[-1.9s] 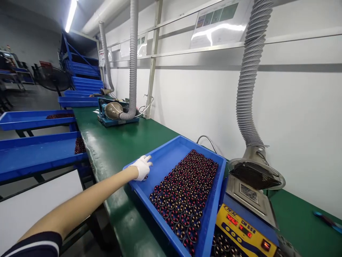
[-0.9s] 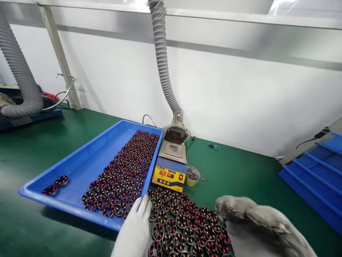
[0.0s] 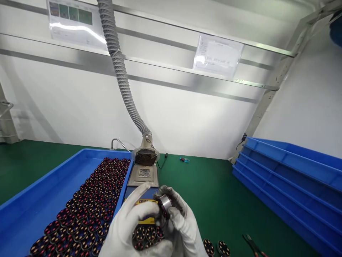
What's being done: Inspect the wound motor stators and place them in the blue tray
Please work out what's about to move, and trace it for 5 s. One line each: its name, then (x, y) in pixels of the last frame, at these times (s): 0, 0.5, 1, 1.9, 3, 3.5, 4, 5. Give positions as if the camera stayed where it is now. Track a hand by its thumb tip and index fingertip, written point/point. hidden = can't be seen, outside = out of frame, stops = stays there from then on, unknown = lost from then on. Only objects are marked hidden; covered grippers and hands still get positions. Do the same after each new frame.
wound motor stator with red coils: (165, 204) (155, 220) (152, 222) (157, 235) (145, 210) (141, 218) (143, 214) (152, 213)
left hand: (157, 228)/(154, 205) (148, 223)/(155, 209) (149, 226)/(152, 210) (147, 239)/(154, 220) (135, 206)/(144, 207) (144, 222)/(148, 205) (138, 208)/(142, 209) (147, 227)/(150, 203)
right hand: (167, 206)/(162, 191) (163, 240)/(160, 210) (179, 203)/(173, 201) (163, 229)/(162, 229) (147, 212)/(144, 200) (145, 210)/(142, 203) (144, 211)/(142, 202) (162, 205)/(148, 202)

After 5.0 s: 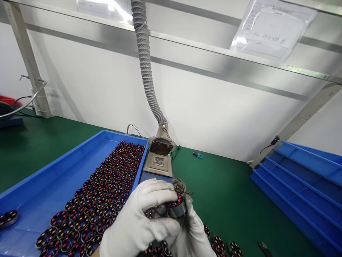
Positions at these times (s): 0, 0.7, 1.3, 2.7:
wound motor stator with red coils: (176, 205) (172, 208) (172, 200) (161, 215)
left hand: (172, 218)/(177, 196) (161, 205)/(165, 207) (157, 200)/(161, 205) (159, 188)/(157, 179)
right hand: (186, 199)/(170, 192) (177, 203)/(164, 194) (166, 206)/(172, 189) (158, 213)/(168, 218)

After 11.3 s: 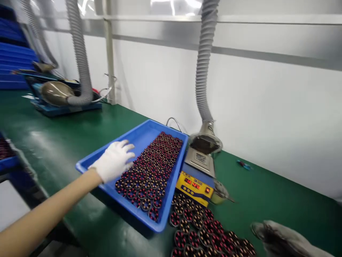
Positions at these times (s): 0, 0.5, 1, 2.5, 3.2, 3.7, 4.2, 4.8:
wound motor stator with red coils: hidden hidden hidden (255, 223) (256, 209) (246, 208) (243, 209) (237, 201)
left hand: (131, 166)/(132, 162) (174, 216)/(180, 210) (182, 218)/(179, 215) (249, 224)/(249, 209) (249, 212)/(254, 200) (232, 201)/(243, 190) (233, 187)/(240, 190) (239, 201)/(245, 195)

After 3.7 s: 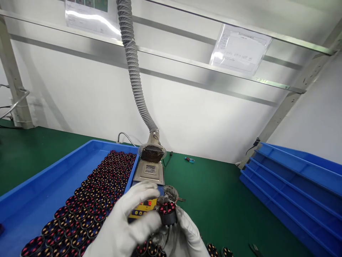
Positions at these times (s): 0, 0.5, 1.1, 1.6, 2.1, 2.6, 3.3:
wound motor stator with red coils: (168, 213) (160, 219) (157, 212) (169, 214) (167, 220) (166, 219) (159, 226)
left hand: (154, 215)/(160, 198) (149, 200)/(154, 202) (155, 213)/(159, 203) (156, 231)/(167, 197) (147, 202)/(149, 201) (140, 206)/(140, 201) (160, 204)/(166, 197)
right hand: (170, 205)/(165, 202) (165, 210)/(157, 201) (162, 212)/(158, 200) (171, 211)/(167, 205) (173, 208)/(163, 205) (174, 217)/(163, 203) (157, 224)/(159, 221)

